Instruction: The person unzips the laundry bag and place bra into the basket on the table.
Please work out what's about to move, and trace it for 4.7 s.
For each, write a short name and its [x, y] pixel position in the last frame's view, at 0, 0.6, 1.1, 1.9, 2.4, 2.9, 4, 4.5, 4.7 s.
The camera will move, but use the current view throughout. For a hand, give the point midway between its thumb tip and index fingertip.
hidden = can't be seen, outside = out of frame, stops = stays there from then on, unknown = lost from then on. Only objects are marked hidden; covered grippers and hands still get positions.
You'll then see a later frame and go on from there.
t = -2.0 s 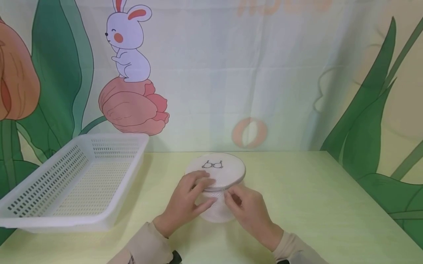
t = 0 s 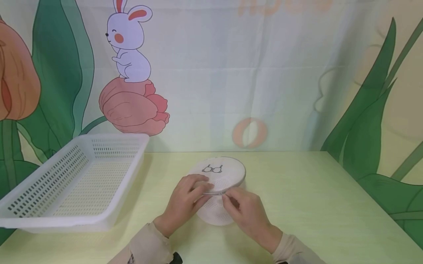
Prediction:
left hand: [212, 187] [211, 186] [208, 185] [206, 183] [205, 183] [204, 182] [200, 180] stops

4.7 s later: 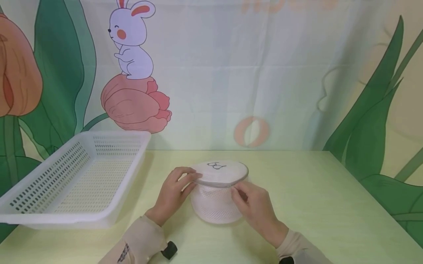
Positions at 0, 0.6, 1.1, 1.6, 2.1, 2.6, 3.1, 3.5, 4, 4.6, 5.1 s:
left hand: [200, 177] [198, 176] [199, 175] [213, 180] [219, 183] [218, 187] [217, 188] [214, 188] [212, 187] [210, 185] [208, 183]
right hand: [232, 188] [233, 187] [233, 188] [231, 189] [229, 191] [224, 196] [224, 198] [223, 199] [224, 198] stops

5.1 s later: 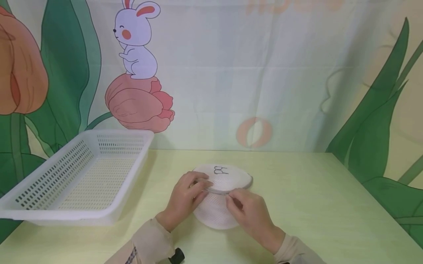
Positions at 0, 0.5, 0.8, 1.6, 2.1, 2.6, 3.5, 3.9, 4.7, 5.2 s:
left hand: [210, 183] [209, 182] [207, 181] [206, 180] [205, 180] [204, 180] [203, 178] [203, 179] [218, 183] [213, 182]

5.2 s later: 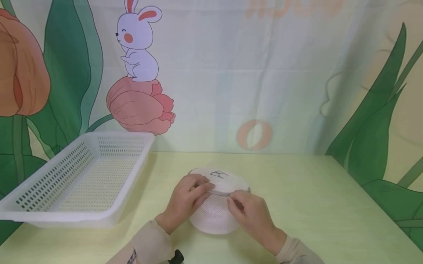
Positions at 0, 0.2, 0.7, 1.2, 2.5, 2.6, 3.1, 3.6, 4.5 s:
right hand: [228, 197] [228, 197] [229, 196] [229, 196] [232, 194] [232, 194] [233, 193] [234, 191] [236, 189]

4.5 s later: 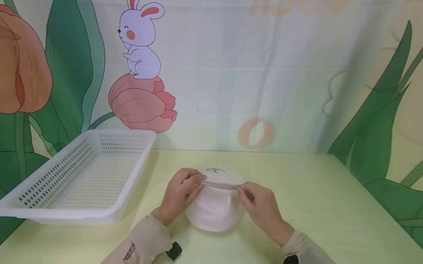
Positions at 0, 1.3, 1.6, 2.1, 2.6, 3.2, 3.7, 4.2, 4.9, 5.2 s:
left hand: [204, 177] [221, 185] [223, 188] [221, 190] [220, 190] [218, 189] [217, 188] [216, 186] stops
right hand: [238, 188] [232, 192] [231, 195] [227, 199] [228, 198] [230, 197] [231, 195] [232, 195] stops

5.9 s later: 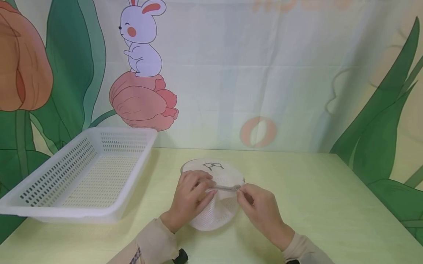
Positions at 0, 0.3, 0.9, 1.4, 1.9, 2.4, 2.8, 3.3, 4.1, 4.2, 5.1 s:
left hand: [214, 183] [214, 182] [215, 181] [219, 179] [201, 167] [192, 165] [190, 166] [188, 166] [191, 165] stops
right hand: [237, 190] [238, 189] [238, 187] [240, 185] [242, 185] [243, 186] [244, 186] [244, 186] [244, 187] [244, 187] [248, 187]

